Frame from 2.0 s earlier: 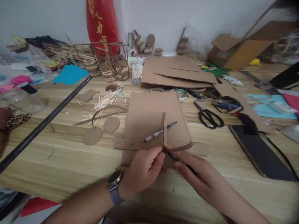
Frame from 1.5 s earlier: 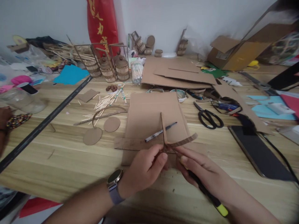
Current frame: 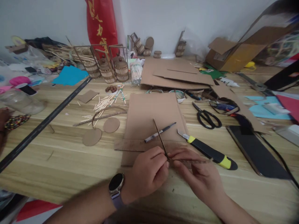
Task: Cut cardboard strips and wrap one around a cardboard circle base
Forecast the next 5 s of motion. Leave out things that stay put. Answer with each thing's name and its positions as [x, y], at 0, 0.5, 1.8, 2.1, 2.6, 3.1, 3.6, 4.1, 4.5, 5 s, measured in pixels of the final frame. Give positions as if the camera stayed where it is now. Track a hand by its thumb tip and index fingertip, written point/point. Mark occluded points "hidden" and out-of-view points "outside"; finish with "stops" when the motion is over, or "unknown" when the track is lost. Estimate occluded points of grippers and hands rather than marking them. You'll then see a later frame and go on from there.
corrugated cardboard strip: [164, 146] [169, 146] [167, 149] [169, 151] [166, 150] [170, 152] [170, 153] [169, 155] stops
thin brown paper liner strip: [194, 161] [197, 154] [199, 153] [201, 144] [199, 150] [203, 142] [211, 167] [207, 149] [216, 156] [214, 161]
left hand: [166, 161]/[165, 173] [169, 160]/[165, 172] [166, 160]/[163, 170] [167, 162]/[161, 172] [167, 161]/[161, 171] [169, 166]/[161, 174] [169, 162]/[165, 173] [167, 167]/[161, 176] [175, 166]/[163, 171] [170, 163]/[167, 174]
right hand: [174, 159]/[172, 162] [180, 154]/[178, 157] [177, 157]/[175, 159] [182, 152]/[179, 156] [172, 160]/[173, 161] [184, 153]/[183, 156] [172, 165]/[174, 166] [180, 157]/[178, 159] [179, 165]/[180, 167] [174, 167]/[178, 160]

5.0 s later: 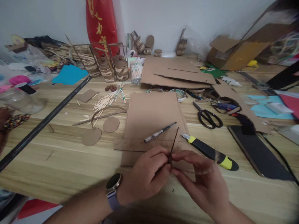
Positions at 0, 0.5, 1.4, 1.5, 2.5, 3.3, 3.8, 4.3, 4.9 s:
corrugated cardboard strip: [171, 156] [169, 157] [168, 157] [169, 157] [168, 157] [170, 159] [168, 159] [168, 159] [170, 162]
thin brown paper liner strip: [215, 162] [221, 162] [221, 161] [227, 164] [226, 167] [202, 142] [230, 169] [226, 154] [217, 145]
left hand: [169, 164]/[166, 175] [170, 164]/[168, 176] [169, 164]/[166, 176] [169, 164]/[167, 176] [167, 164]/[163, 175] [171, 166]/[161, 174] [169, 167]/[162, 175] [172, 165]/[163, 172] [171, 171]/[161, 178]
right hand: [174, 167]/[178, 161] [176, 165]/[175, 167] [173, 166]/[176, 166] [174, 165]/[174, 167] [178, 164]/[181, 169] [180, 163]/[186, 158] [176, 166]/[174, 169] [176, 168]/[178, 167] [183, 159]/[181, 161]

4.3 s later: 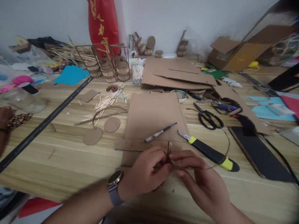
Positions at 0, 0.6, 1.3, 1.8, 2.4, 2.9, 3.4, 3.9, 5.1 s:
corrugated cardboard strip: [168, 159] [170, 162] [168, 159] [168, 160] [168, 161] [169, 166] [176, 170] [180, 166] [116, 113]
thin brown paper liner strip: [226, 154] [217, 145] [234, 181] [241, 170] [247, 163] [252, 157] [254, 177] [272, 151] [245, 107]
left hand: [172, 165]/[163, 172] [171, 171]/[161, 177] [170, 167]/[161, 176] [174, 167]/[162, 173] [170, 166]/[165, 177] [170, 170]/[160, 180] [183, 178]/[174, 186] [159, 172]/[163, 182] [120, 120]/[119, 124]
right hand: [176, 168]/[178, 167] [183, 158]/[181, 161] [181, 164]/[182, 173] [181, 163]/[189, 168] [177, 165]/[180, 173] [187, 154]/[192, 158] [183, 157]/[186, 161] [232, 130]/[234, 135] [247, 116]/[243, 122]

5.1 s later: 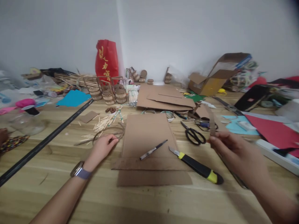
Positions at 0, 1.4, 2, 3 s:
corrugated cardboard strip: [114, 132] [115, 142] stops
black and clear pen: [153, 150] [150, 153] [192, 171] [196, 173]
rectangular cardboard sheet: [149, 143] [149, 143] [152, 140] [155, 137]
left hand: [117, 139]/[116, 143] [139, 168]/[144, 164] [132, 180]/[136, 161] [129, 167]/[136, 161]
right hand: [213, 133]/[214, 137] [171, 147]/[163, 143] [180, 159]/[178, 158] [187, 167]/[186, 167]

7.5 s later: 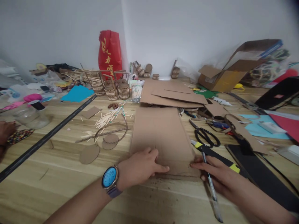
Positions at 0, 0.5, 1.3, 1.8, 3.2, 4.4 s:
black and clear pen: [211, 185] [206, 186] [206, 184] [205, 182] [205, 182] [241, 185]
left hand: [154, 170]/[168, 170] [151, 167]/[169, 169] [151, 166]/[169, 169] [150, 167]/[168, 170] [148, 168]/[165, 167] [152, 168]/[177, 166]
right hand: [202, 175]/[189, 166] [195, 174]/[188, 173] [195, 173]/[190, 174] [195, 173]/[190, 173] [195, 173]/[189, 173] [207, 169]/[193, 160]

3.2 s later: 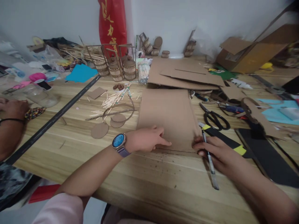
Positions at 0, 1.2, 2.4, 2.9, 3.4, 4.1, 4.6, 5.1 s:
black and clear pen: [210, 159] [252, 162] [221, 158] [267, 165] [236, 169] [211, 162] stops
left hand: [155, 145]/[171, 145] [158, 145]/[183, 145] [159, 145]/[187, 146] [158, 143]/[192, 147] [163, 141]/[190, 141] [158, 146]/[174, 144] stops
right hand: [201, 151]/[194, 151] [216, 147]/[201, 140] [188, 152]/[186, 153] [222, 156]/[222, 160] [209, 148]/[203, 144] [198, 153]/[195, 148] stops

